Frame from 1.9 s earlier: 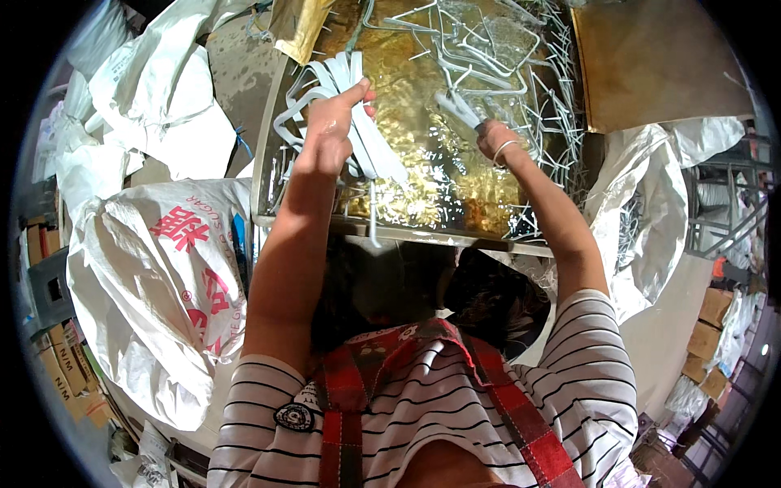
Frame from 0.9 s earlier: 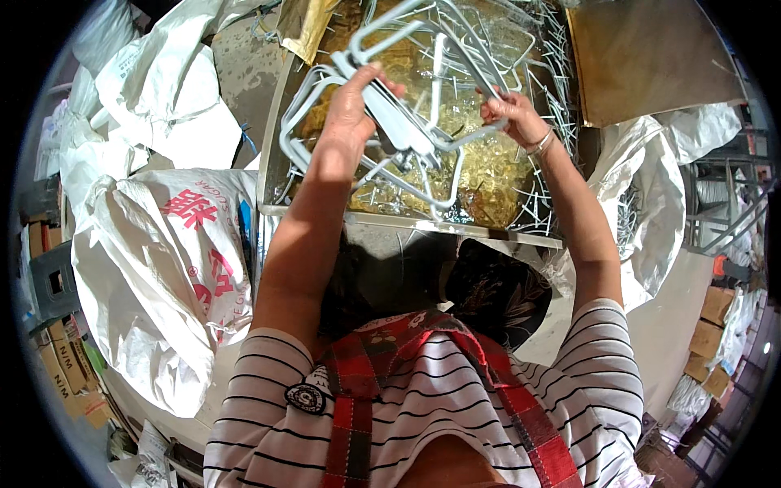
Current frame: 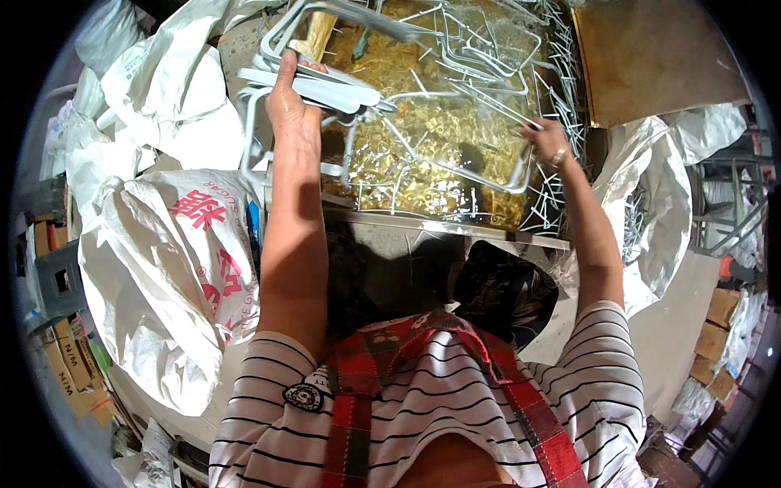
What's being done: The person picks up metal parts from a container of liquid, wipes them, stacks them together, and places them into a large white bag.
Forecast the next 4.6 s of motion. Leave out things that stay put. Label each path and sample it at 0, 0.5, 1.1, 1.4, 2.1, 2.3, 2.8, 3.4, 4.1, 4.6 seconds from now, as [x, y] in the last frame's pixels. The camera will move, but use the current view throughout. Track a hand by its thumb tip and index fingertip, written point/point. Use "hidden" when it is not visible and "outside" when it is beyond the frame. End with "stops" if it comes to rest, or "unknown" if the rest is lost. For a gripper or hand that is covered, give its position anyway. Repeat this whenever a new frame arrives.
first bundle of gray handles: [320, 88] [422, 92] [399, 100] [388, 84] [354, 81] [376, 73] [360, 75] [455, 95] [453, 110] [423, 126]
bunch of thin gray scrap sticks: hidden hidden [436, 195] [402, 170] [503, 160] [410, 170] [665, 193] hidden hidden hidden
left hand: [298, 52]/[303, 59] [449, 102]/[443, 94] [390, 58]/[397, 66] [358, 49]/[373, 58] [325, 55]/[337, 53] [334, 64]/[350, 59] [390, 67]/[374, 52] [476, 154]/[475, 113] [377, 61]/[427, 84] [406, 67]/[416, 65]
right hand: [524, 133]/[526, 130] [501, 96]/[488, 80] [451, 186]/[439, 113] [416, 171]/[433, 143] [485, 119]/[476, 119] [394, 123]/[396, 125] [647, 185]/[663, 170] [489, 90]/[475, 89] [481, 186]/[479, 162] [469, 201]/[459, 169]

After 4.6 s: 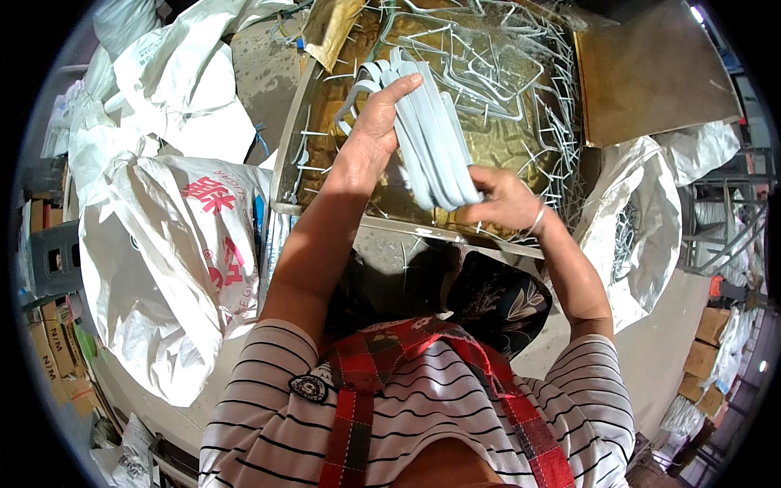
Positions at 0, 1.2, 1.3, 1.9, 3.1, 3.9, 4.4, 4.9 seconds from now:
first bundle of gray handles: [427, 134] outside [153, 113] [143, 275] [174, 283] stops
second bundle of gray handles: hidden hidden hidden hidden [501, 86] [506, 56] [525, 130] [517, 93]
large white bag with red print: [168, 268] [168, 268] [168, 268] [176, 283] [165, 273] stops
left hand: [415, 79]/[423, 78] [190, 422]/[120, 411] [113, 416]/[92, 419] [137, 369]/[130, 343] [431, 157]/[420, 113] [407, 122]/[406, 114] [405, 121]/[408, 116] [423, 122]/[425, 120]
right hand: [468, 206]/[459, 177] outside unknown

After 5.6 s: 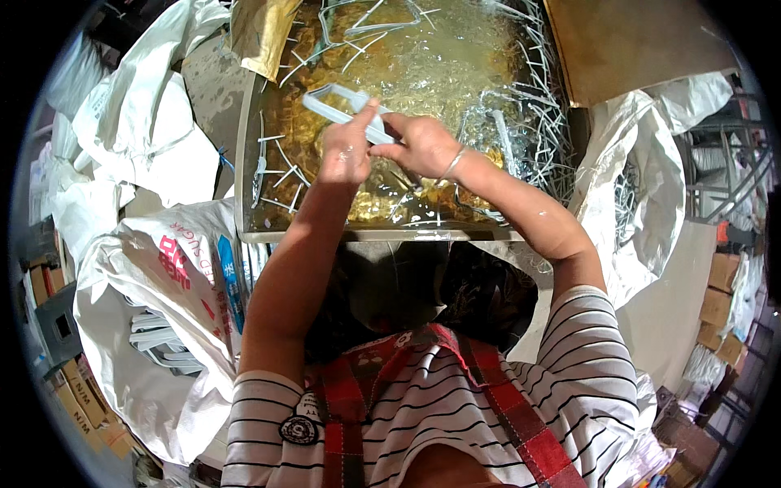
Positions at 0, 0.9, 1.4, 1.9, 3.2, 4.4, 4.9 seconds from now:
second bundle of gray handles: [345, 112] [313, 151] [226, 340] [329, 226] [380, 159] [349, 165] [303, 103]
left hand: [369, 102]/[375, 108] [364, 105]/[357, 106] [455, 128]/[452, 123] [387, 101]/[380, 82] [332, 79]/[355, 70] [376, 96]/[369, 91] [282, 70]/[287, 71]
right hand: [378, 150]/[391, 130] [508, 142]/[518, 144] [485, 105]/[485, 117] [481, 131]/[484, 145] [445, 129]/[437, 136] [455, 45]/[460, 21] [467, 135]/[471, 142]

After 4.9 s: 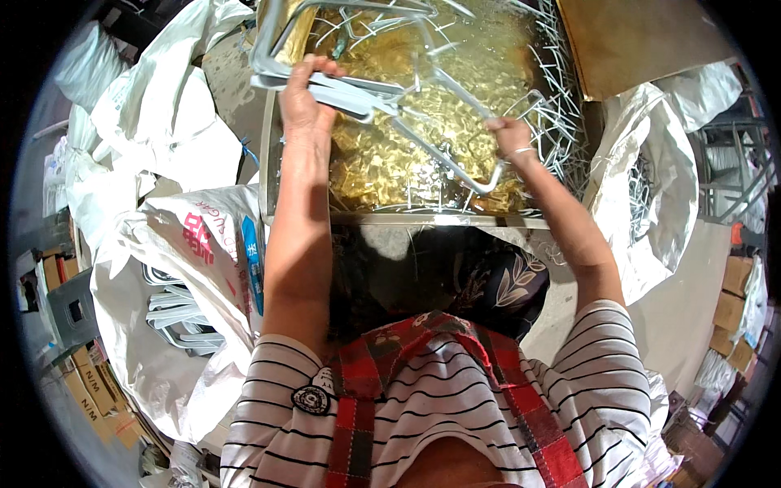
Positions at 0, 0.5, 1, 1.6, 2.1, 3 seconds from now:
second bundle of gray handles: [332, 83] [403, 96] [333, 110] [314, 125] [311, 138] [379, 116]
small bunch of gray handles: hidden hidden [375, 22] [375, 22] [411, 75] [412, 95]
left hand: [307, 61]/[312, 62] [434, 94]/[425, 82] [330, 78]/[334, 79] [315, 111]/[313, 110] [310, 105]/[316, 106] [402, 93]/[402, 93]
right hand: [483, 124]/[487, 131] [481, 68]/[479, 57] [507, 124]/[501, 115] [403, 35]/[403, 23] [430, 63]/[435, 58] [415, 145]/[424, 123]

